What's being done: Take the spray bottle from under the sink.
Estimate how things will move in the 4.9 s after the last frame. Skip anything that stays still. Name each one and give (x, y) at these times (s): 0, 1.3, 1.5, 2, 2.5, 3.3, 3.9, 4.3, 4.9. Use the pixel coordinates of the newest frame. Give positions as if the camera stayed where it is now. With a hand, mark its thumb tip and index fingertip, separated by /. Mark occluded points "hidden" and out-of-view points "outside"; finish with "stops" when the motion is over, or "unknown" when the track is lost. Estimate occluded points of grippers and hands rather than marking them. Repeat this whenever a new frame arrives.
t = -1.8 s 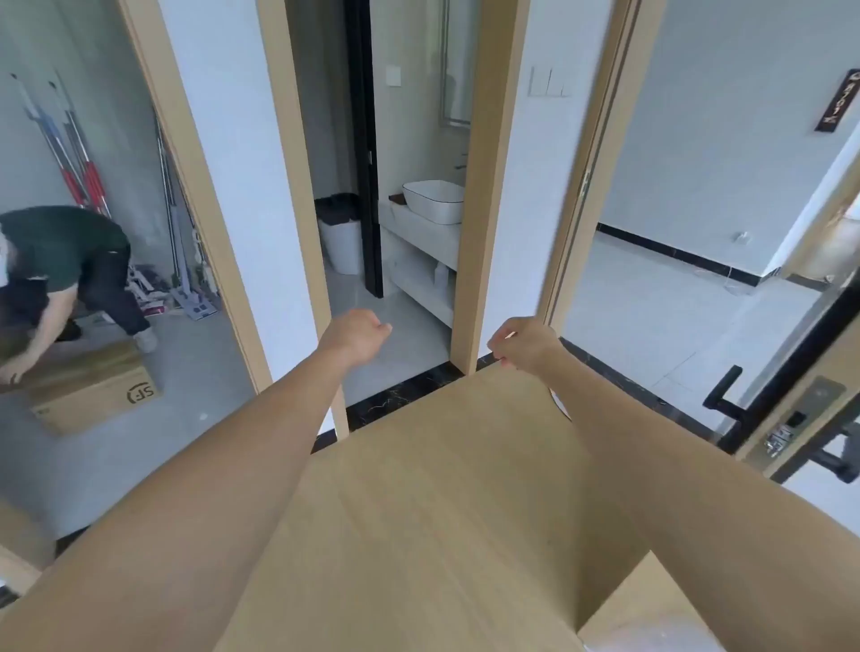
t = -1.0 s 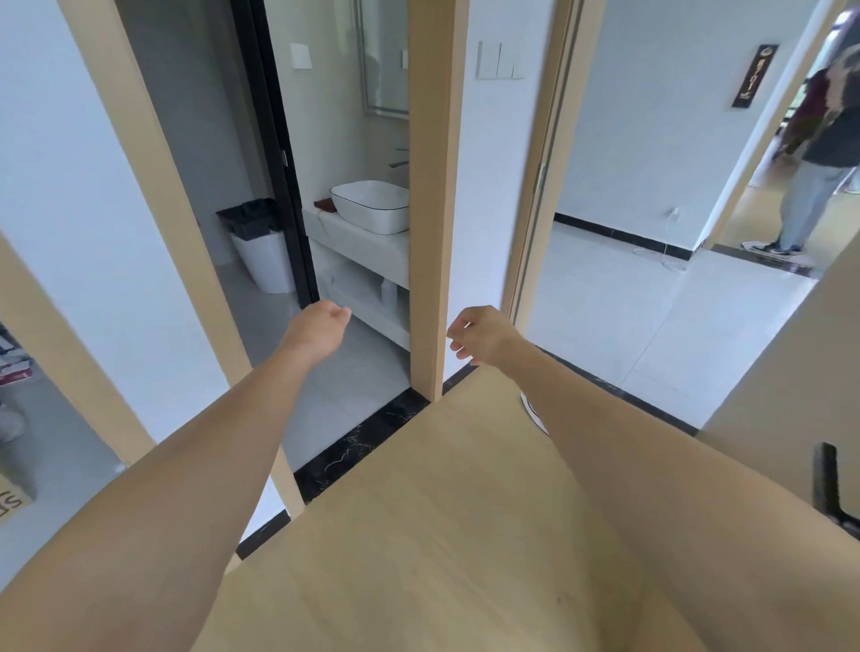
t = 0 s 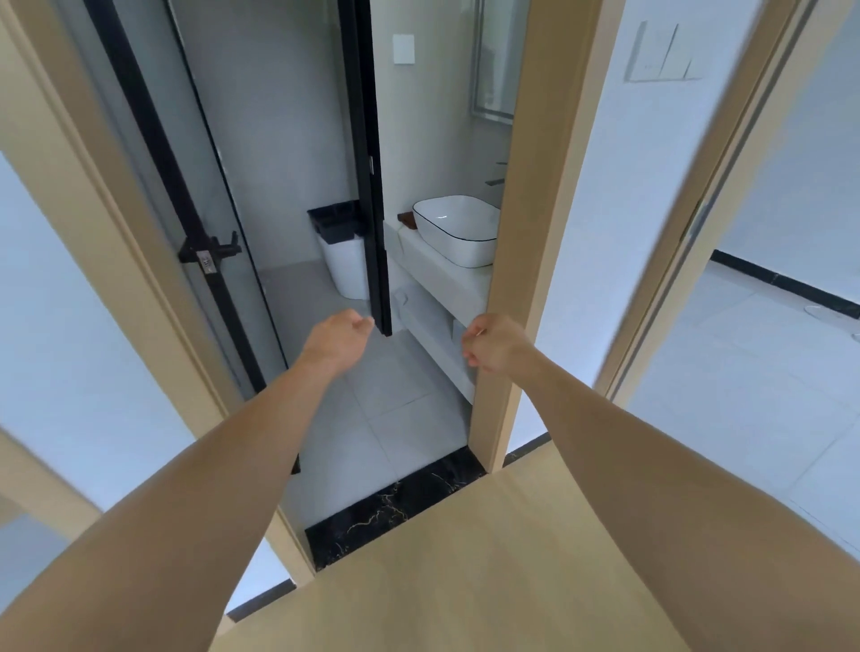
left hand: (365, 314)/(359, 324) (386, 235)/(383, 241) (385, 226)/(383, 230) (389, 231)/(388, 241) (398, 289)/(397, 297) (407, 329)/(405, 332) (412, 326)/(412, 328) (430, 327)/(430, 326) (431, 329)/(431, 326)
right hand: (472, 339)/(468, 348) (444, 252)/(440, 259) (434, 241)/(432, 247) (425, 251)/(424, 257) (414, 300)/(416, 304) (414, 333)/(415, 337) (418, 327)/(422, 329) (436, 328)/(441, 329) (455, 311)/(470, 312)

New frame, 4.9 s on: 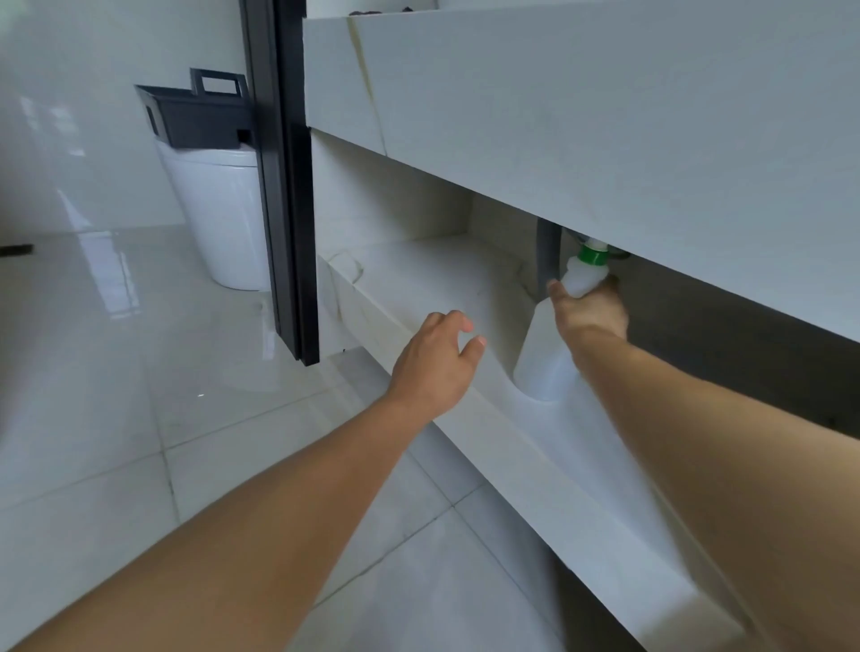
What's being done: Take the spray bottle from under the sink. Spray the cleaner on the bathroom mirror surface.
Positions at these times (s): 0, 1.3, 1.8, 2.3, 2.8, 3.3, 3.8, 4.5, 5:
white spray bottle with green trigger: (558, 327) (378, 325) outside hidden hidden hidden hidden hidden hidden
left hand: (479, 334)/(469, 327) (353, 250)/(359, 289) outside unknown
right hand: (552, 278)/(590, 284) (369, 259)/(380, 259) outside unknown

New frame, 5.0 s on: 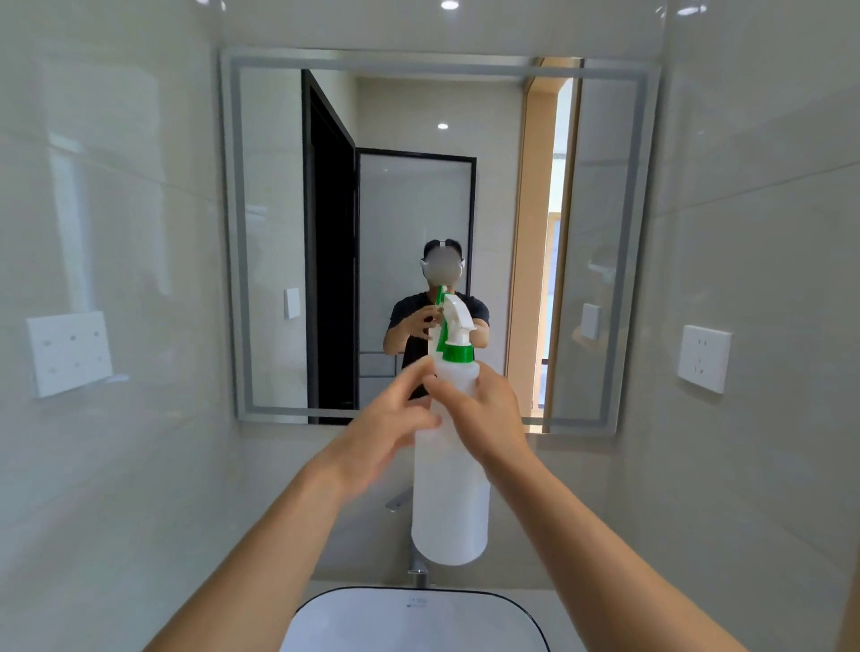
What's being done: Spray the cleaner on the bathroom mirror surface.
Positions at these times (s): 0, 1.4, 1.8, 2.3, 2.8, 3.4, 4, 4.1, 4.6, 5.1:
white spray bottle with green trigger: (451, 437) (364, 414) (356, 415) (316, 409) (292, 353) (258, 311) (247, 255) (252, 254) (301, 233) (374, 226)
left hand: (443, 415)/(453, 359) (401, 349)/(388, 332) (393, 348)/(372, 316) (332, 344)/(322, 320) (309, 292)/(298, 265) (270, 249)/(262, 218) (263, 195)/(251, 172) (264, 194)/(255, 170) (312, 176)/(302, 150) (392, 173)/(386, 144)
right hand: (427, 377)/(431, 373) (335, 454)/(364, 407) (328, 457)/(356, 407) (285, 453)/(313, 401) (260, 393)/(296, 347) (224, 349)/(266, 304) (225, 292)/(240, 262) (220, 288)/(246, 257) (264, 266)/(296, 223) (342, 258)/(377, 227)

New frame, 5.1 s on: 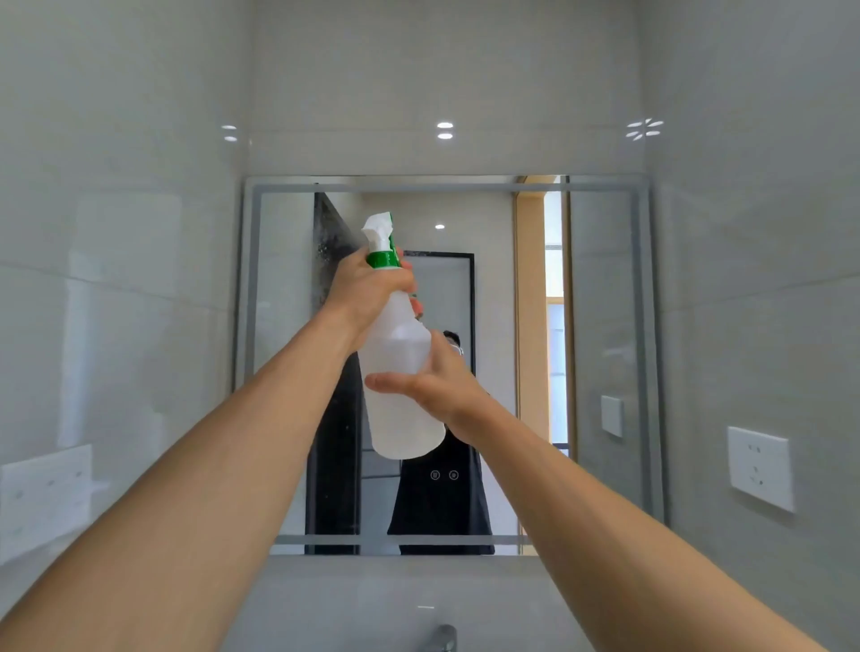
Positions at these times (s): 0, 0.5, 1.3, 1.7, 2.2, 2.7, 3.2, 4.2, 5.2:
white spray bottle with green trigger: (395, 344) (494, 348) (618, 365) (640, 400) (604, 468) (566, 493) (445, 470) (315, 590) (504, 645)
left hand: (413, 291)/(407, 263) (517, 292)/(505, 268) (644, 307)/(628, 283) (659, 340)/(643, 318) (622, 410)/(613, 386) (582, 429)/(570, 398) (460, 412)/(457, 382) (337, 508)/(331, 471) (527, 566)/(518, 521)
right hand: (364, 383)/(397, 343) (470, 383)/(500, 345) (592, 401)/(619, 361) (610, 431)/(638, 394) (574, 499)/(604, 455) (538, 530)/(571, 480) (414, 522)/(449, 445) outside/(324, 579) outside/(507, 613)

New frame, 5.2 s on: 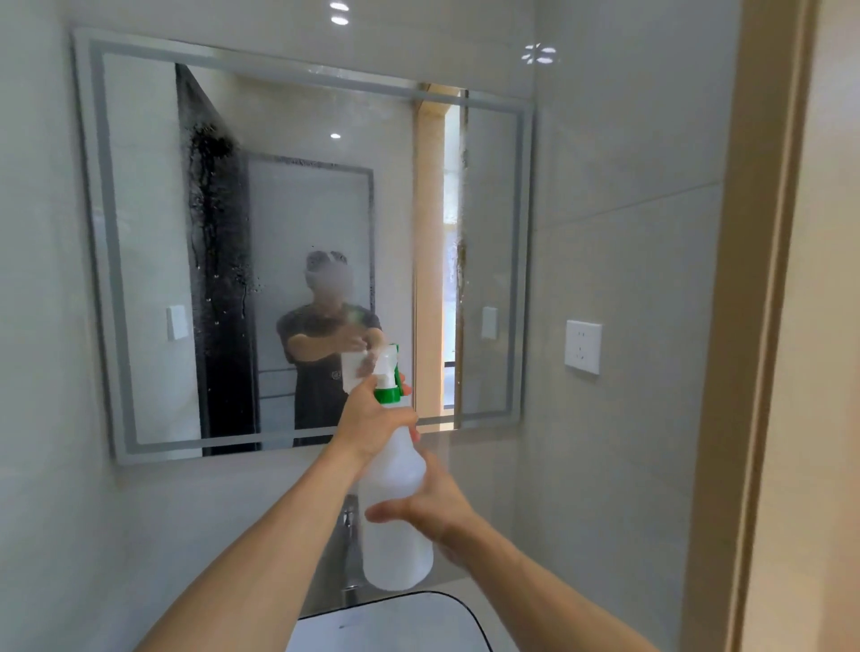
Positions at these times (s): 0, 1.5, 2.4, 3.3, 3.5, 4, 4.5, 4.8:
white spray bottle with green trigger: (394, 475) (389, 558) (207, 582) (206, 481) (227, 446) (302, 385) (305, 304) (216, 282)
left hand: (413, 420)/(406, 390) (393, 505)/(383, 486) (218, 509)/(202, 492) (223, 412)/(211, 399) (239, 381)/(229, 369) (332, 332)/(319, 314) (319, 249)/(304, 235) (228, 216)/(207, 197)
right hand: (368, 515)/(397, 456) (377, 615)/(383, 539) (186, 649)/(205, 575) (180, 540)/(204, 478) (203, 498)/(227, 446) (283, 428)/(297, 384) (287, 340)/(285, 299) (188, 325)/(204, 288)

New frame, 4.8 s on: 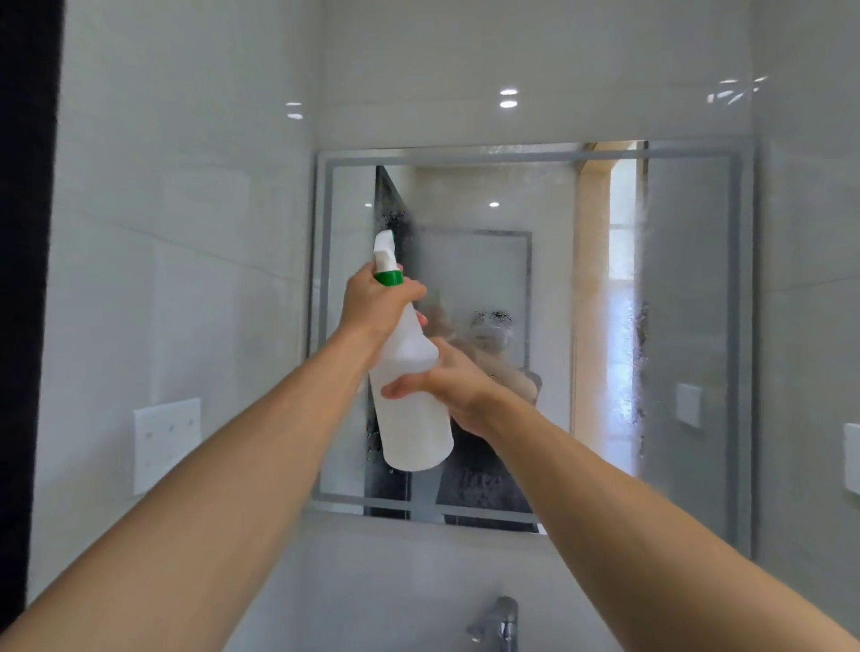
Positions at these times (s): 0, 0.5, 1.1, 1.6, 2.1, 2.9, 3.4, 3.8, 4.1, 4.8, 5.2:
white spray bottle with green trigger: (404, 358) (355, 408) (450, 486) (491, 524) (513, 524) (526, 514) (516, 511) (510, 510) (515, 515) (614, 495) (681, 486)
left hand: (421, 295)/(404, 278) (361, 298)/(373, 308) (432, 324)/(430, 350) (478, 357)/(462, 376) (499, 345)/(488, 369) (496, 328)/(492, 352) (488, 320)/(481, 359) (479, 319)/(494, 329) (486, 317)/(493, 347) (641, 440)/(618, 425) (712, 454)/(699, 443)
right hand: (380, 401)/(392, 362) (340, 451)/(340, 410) (449, 550)/(431, 480) (494, 595)/(465, 514) (522, 604)/(480, 526) (528, 585)/(480, 517) (516, 586)/(471, 520) (511, 589)/(460, 514) (514, 599)/(463, 521) (608, 566)/(575, 483) (669, 562)/(650, 485)

